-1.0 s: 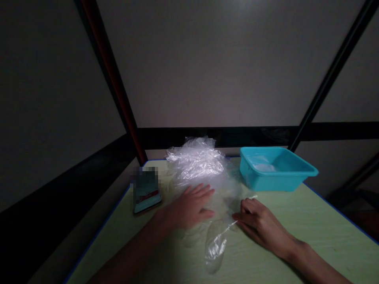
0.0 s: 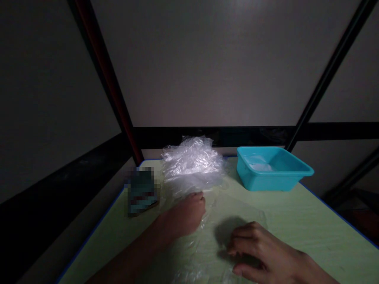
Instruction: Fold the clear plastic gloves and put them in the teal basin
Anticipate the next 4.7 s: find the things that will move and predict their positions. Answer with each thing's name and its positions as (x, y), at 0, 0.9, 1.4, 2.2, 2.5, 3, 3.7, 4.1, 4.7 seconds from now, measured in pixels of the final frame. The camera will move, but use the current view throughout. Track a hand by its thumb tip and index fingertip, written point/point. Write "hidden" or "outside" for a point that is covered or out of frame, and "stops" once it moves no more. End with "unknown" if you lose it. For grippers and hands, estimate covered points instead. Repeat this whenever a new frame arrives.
clear plastic glove: (210, 245) (220, 247) (224, 249) (242, 239) (251, 240) (242, 240) (241, 241) (240, 240) (243, 238)
right hand: (235, 272)/(230, 264) (235, 229)/(223, 210) (236, 220)/(229, 199) (258, 199)/(262, 200) (261, 202)/(256, 187) (275, 208)/(267, 192) (228, 257)/(221, 209) (247, 234)/(240, 200) (259, 226)/(255, 194)

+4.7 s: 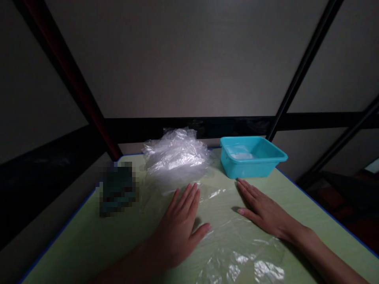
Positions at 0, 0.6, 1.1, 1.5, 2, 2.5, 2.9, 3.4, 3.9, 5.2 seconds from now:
clear plastic glove: (224, 225) (224, 232) (228, 233) (227, 228) (224, 227) (228, 228) (230, 229) (227, 230) (227, 232) (230, 233)
left hand: (208, 225)/(203, 193) (212, 244)/(210, 210) (211, 239)/(211, 207) outside outside outside outside outside outside (246, 274)/(254, 281)
right hand: (239, 212)/(236, 182) (207, 250)/(201, 204) (238, 220)/(231, 190) (237, 220)/(232, 190) (237, 221)/(231, 190) (252, 205)/(246, 183) outside/(208, 245) (258, 226)/(246, 197) (260, 224)/(246, 196) outside

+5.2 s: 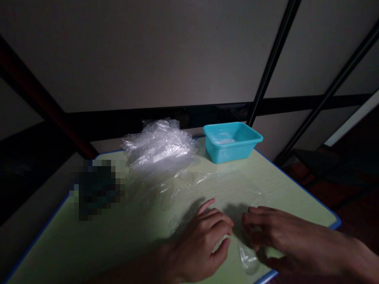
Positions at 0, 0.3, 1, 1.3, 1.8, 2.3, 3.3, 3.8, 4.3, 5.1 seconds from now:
clear plastic glove: (216, 210) (216, 209) (215, 206) (215, 205) (214, 206) (214, 207) (213, 208) (214, 209) (211, 203) (211, 205)
left hand: (229, 239)/(235, 242) (232, 246)/(237, 247) (223, 226)/(235, 216) (215, 217)/(226, 213) (213, 218)/(223, 211) (243, 257)/(246, 224) (215, 203)/(222, 195) (186, 179)/(194, 171) (194, 182)/(198, 173) (187, 166)/(194, 166)
right hand: (260, 256)/(255, 255) (256, 242)/(250, 250) (264, 208)/(250, 207) (263, 225)/(242, 212) (254, 239)/(234, 207) (253, 249)/(236, 206) (241, 232)/(228, 194) (224, 192)/(213, 178) (216, 184)/(204, 175) (219, 188)/(208, 190)

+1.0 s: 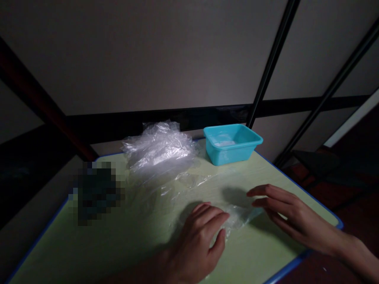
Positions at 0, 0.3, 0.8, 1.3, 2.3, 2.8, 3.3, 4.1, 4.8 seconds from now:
left hand: (225, 230)/(237, 219) (216, 221)/(227, 217) (215, 222)/(225, 215) (245, 262)/(247, 228) (216, 207)/(223, 198) (187, 181)/(194, 174) (195, 185)/(198, 175) (187, 169)/(194, 169) (198, 188)/(203, 182)
right hand: (266, 211)/(251, 211) (265, 229)/(244, 215) (256, 243)/(236, 210) (256, 254)/(238, 210) (242, 236)/(229, 197) (226, 195)/(214, 181) (217, 187)/(205, 177) (220, 191)/(209, 193) (229, 181)/(212, 178)

